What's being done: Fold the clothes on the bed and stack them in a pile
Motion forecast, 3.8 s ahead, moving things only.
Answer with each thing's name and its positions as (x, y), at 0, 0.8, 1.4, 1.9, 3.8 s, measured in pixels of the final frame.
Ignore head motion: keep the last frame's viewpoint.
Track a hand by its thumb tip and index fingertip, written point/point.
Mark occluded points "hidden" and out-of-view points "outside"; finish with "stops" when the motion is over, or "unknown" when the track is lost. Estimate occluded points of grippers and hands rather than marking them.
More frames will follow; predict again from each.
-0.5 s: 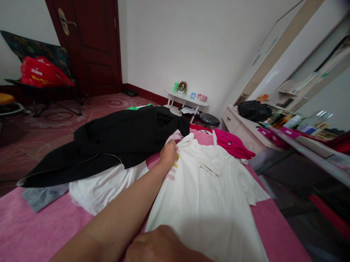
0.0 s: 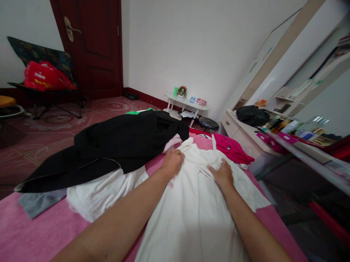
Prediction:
white T-shirt with yellow and pink lettering: (197, 204) (196, 196) (191, 201) (195, 204) (193, 214)
right hand: (210, 165)/(219, 160) (197, 152)/(194, 152) (180, 151)/(183, 144) (203, 158)/(206, 157) (207, 222)/(205, 214)

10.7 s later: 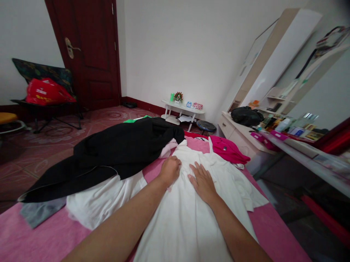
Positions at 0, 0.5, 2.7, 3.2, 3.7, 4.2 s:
white T-shirt with yellow and pink lettering: (194, 206) (194, 205) (201, 214) (195, 223) (194, 222) (182, 202)
left hand: (178, 166)/(182, 166) (186, 171)/(188, 172) (185, 170)/(188, 172) (188, 165)/(185, 155) (196, 150)/(201, 150) (176, 144)/(181, 144)
right hand: (190, 176)/(191, 166) (191, 176)/(191, 166) (244, 156)/(239, 162) outside/(249, 248) unknown

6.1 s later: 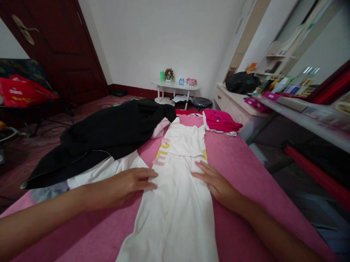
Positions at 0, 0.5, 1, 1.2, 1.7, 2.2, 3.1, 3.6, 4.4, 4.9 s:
white T-shirt with yellow and pink lettering: (178, 186) (182, 181) (183, 163) (184, 164) (183, 172) (186, 162) (188, 150) (188, 144) (193, 152) (187, 150)
left hand: (137, 188)/(158, 189) (141, 255)/(150, 255) (164, 147)/(165, 152) (167, 158)/(165, 148) (163, 175)/(164, 164) unknown
right hand: (208, 183)/(193, 174) (206, 248)/(200, 250) (203, 159)/(201, 156) (203, 164)/(202, 156) (206, 174)/(202, 169) (203, 127)/(204, 127) (211, 141)/(212, 144) (201, 151)/(200, 151) (216, 168)/(217, 168) (203, 150)/(209, 141)

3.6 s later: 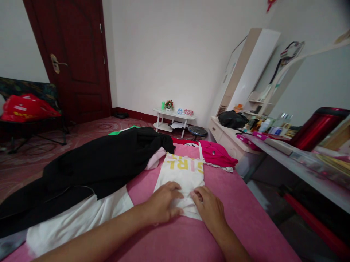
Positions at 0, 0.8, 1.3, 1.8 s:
white T-shirt with yellow and pink lettering: (182, 182) (187, 191) (181, 188) (183, 179)
left hand: (180, 212)/(184, 196) (187, 198)/(190, 179) (163, 180)/(156, 176) (205, 250)/(208, 226)
right hand: (196, 192)/(196, 191) (213, 216)/(214, 216) (198, 190)/(205, 178) (183, 180)/(186, 173)

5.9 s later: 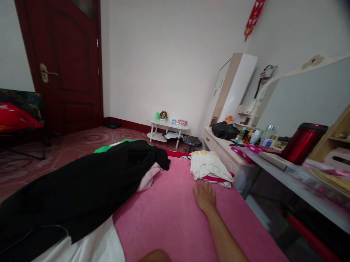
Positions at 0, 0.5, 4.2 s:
black long-sleeved top: (77, 193) (77, 193) (156, 254)
right hand: (196, 186)/(200, 180) (193, 194)/(199, 185) unknown

